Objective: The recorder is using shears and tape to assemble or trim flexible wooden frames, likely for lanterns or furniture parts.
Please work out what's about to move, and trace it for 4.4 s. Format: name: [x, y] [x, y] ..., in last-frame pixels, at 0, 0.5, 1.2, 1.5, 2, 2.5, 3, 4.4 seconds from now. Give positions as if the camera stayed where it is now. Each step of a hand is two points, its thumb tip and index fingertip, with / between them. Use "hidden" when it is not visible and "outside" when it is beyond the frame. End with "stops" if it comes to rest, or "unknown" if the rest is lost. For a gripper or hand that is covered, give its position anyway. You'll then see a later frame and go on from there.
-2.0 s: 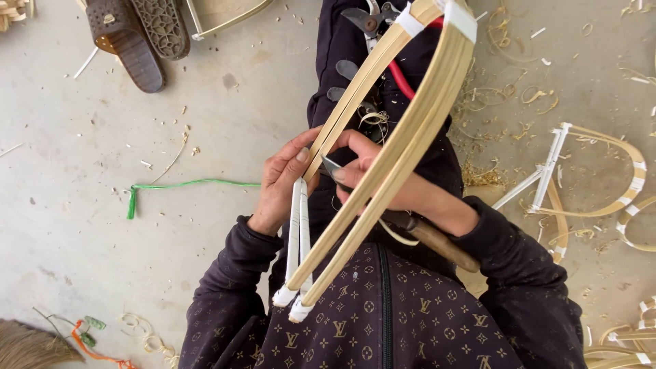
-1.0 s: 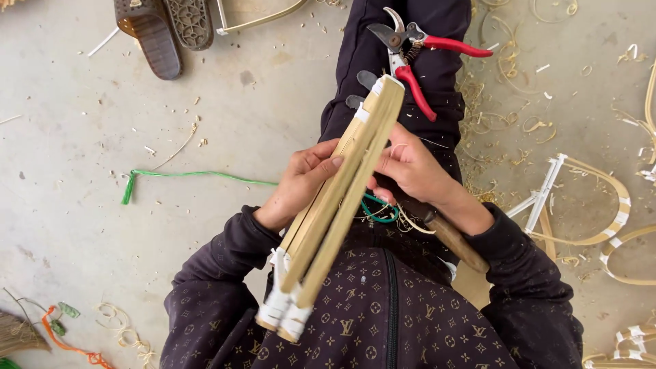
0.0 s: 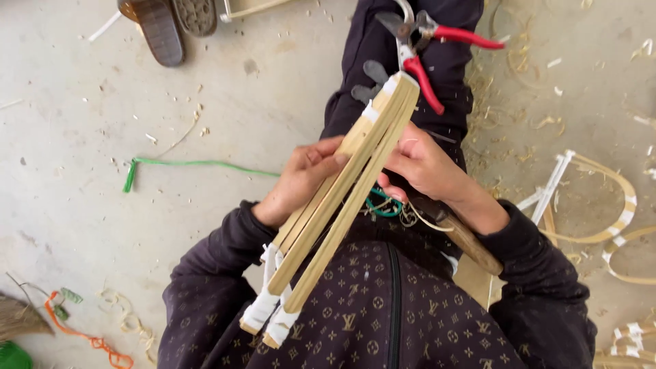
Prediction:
U-shaped bamboo frame with white taped crossbars: [333, 205] [326, 221] [339, 181] [347, 180] [314, 145] [284, 105] [272, 50] [398, 177]
wooden-handled knife: [443, 217] [456, 218] [446, 222] [436, 218] outside outside [420, 100] [419, 132]
left hand: [343, 158]/[361, 146] [345, 168]/[363, 155] [339, 165]/[360, 157] [345, 164]/[363, 153] [329, 141]/[347, 134] [301, 110]/[318, 91] [360, 54]/[374, 24] [367, 117]/[377, 97]
right hand: [377, 151]/[368, 147] [383, 160]/[374, 157] [385, 160]/[379, 121] [380, 159]/[375, 122] [372, 135]/[364, 108] unknown

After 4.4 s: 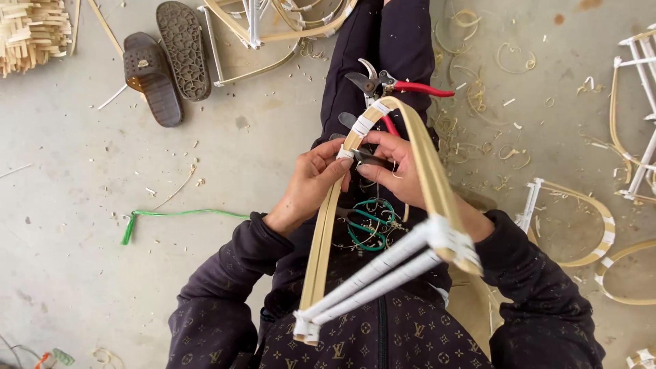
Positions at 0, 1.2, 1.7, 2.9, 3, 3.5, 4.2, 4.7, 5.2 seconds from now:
U-shaped bamboo frame with white taped crossbars: [381, 210] [346, 222] [330, 215] [311, 181] [303, 160] [303, 124] [390, 172] [383, 164] [391, 151]
wooden-handled knife: [395, 169] [417, 188] [430, 185] [423, 182] [417, 186] [400, 184] [386, 206] [399, 203] [376, 188]
left hand: [349, 159]/[356, 142] [339, 171]/[348, 154] [337, 172]/[347, 157] [333, 174]/[345, 165] [333, 176]/[346, 160] [320, 188]/[329, 165] [320, 187]/[332, 173] [326, 199]/[336, 186] [340, 205]/[349, 185]
right hand: [362, 171]/[358, 138] [352, 178]/[349, 149] [350, 177]/[346, 159] [353, 170]/[359, 144] [350, 173]/[349, 150] [358, 150]/[353, 114] [343, 186]/[335, 166] [356, 179]/[347, 166] [359, 194]/[353, 163]

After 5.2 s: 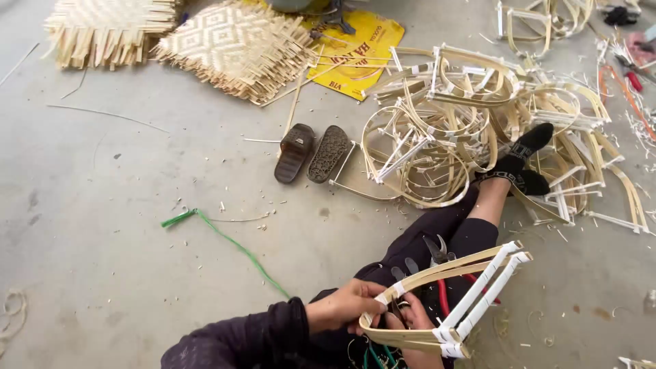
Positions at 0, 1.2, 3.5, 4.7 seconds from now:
U-shaped bamboo frame with white taped crossbars: [446, 299] [430, 231] [499, 46] hidden
wooden-handled knife: [400, 316] [403, 343] stops
left hand: [379, 307]/[392, 298] [367, 260]/[380, 253] unknown
right hand: [390, 310]/[399, 284] [619, 272]/[621, 233] [533, 317]/[542, 313] [433, 302]/[410, 287]

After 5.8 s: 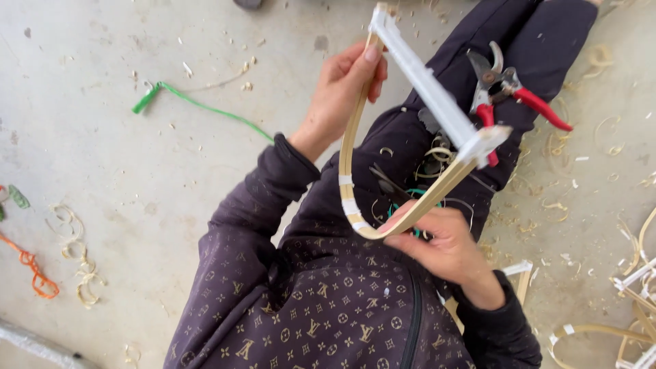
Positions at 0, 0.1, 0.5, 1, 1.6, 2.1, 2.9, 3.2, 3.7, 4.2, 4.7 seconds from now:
U-shaped bamboo frame with white taped crossbars: [410, 133] [386, 139] [353, 167] [345, 209] [355, 240] [358, 232] [342, 232] [410, 147] [380, 261] [355, 216] [360, 256]
red-handled pruning shears: [498, 94] [498, 94] [498, 94] [510, 92] [499, 195] [470, 205] [485, 171] [552, 180] [453, 180] [553, 197] [492, 205]
left hand: [374, 53]/[391, 45] [380, 58]/[391, 28] [391, 86]/[410, 70] [395, 145]/[415, 135] [415, 172]/[435, 168] [423, 181]/[442, 175] [417, 163]/[435, 166] [378, 61]/[395, 7] [435, 206]/[469, 188] [412, 154]/[438, 141] [418, 175]/[440, 164]
right hand: [389, 239]/[384, 227] [367, 244]/[362, 233] [369, 234]/[364, 208] [476, 120]/[540, 78] [475, 195]/[507, 171] [454, 221]/[473, 175] [460, 173]/[474, 165] [474, 178]/[488, 156] [430, 173]/[422, 152] [515, 191]/[565, 159] [474, 206]/[496, 169]

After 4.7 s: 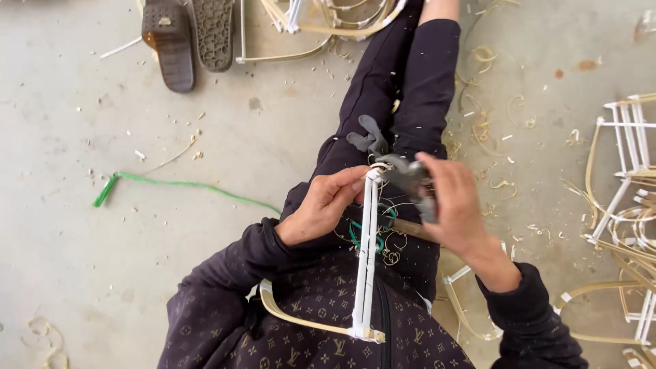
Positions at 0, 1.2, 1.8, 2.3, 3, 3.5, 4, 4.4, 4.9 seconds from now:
U-shaped bamboo frame with white taped crossbars: [333, 266] [315, 262] [353, 232] [376, 171] [416, 159] [443, 177] [318, 137] [395, 130] [458, 167]
red-handled pruning shears: [418, 184] [422, 160] [424, 104] stops
gray cloth scrap: [370, 138] [370, 138] [370, 138] [370, 138] [370, 138] [370, 138] [386, 130] [450, 133] [382, 147]
left hand: [362, 178]/[378, 163] [363, 183]/[382, 174] [376, 161]/[392, 141] [333, 114]/[332, 82] [378, 199]/[402, 157] [364, 189]/[380, 177] [309, 173]/[316, 164] [333, 169]/[344, 149] [350, 180]/[359, 157]
right hand: [424, 190]/[424, 153] [419, 175]/[425, 160] [378, 164]/[403, 133] [399, 143]/[410, 103] [414, 148]/[410, 132] [438, 141]/[436, 125] [390, 142]/[395, 117] [450, 129]/[453, 122] [377, 149]/[400, 142]

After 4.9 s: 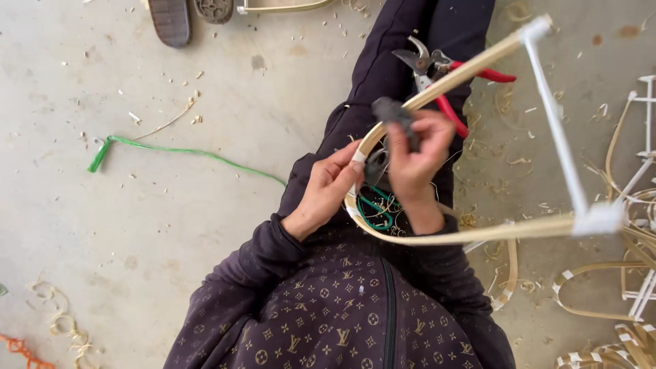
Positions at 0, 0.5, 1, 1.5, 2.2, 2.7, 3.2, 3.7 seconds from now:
U-shaped bamboo frame with white taped crossbars: [477, 149] [474, 140] [427, 135] [403, 124] [414, 147] [375, 78] [437, 112] [438, 102]
gray cloth scrap: [395, 123] [413, 113] [440, 85] [442, 114] [441, 113] [389, 150] [398, 123] [387, 129]
left hand: [357, 158]/[368, 133] [367, 167]/[377, 138] [357, 185]/[372, 167] [355, 188]/[367, 178] [353, 117]/[378, 132] [328, 160]/[332, 138] [354, 182]/[361, 172] [379, 175]/[377, 170]
right hand: [388, 125]/[414, 119] [399, 113]/[421, 98] [427, 94]/[422, 95] [414, 108]/[407, 101] [448, 97]/[442, 105] [437, 109]/[390, 96] [387, 126]/[383, 135] [375, 124]/[382, 121]

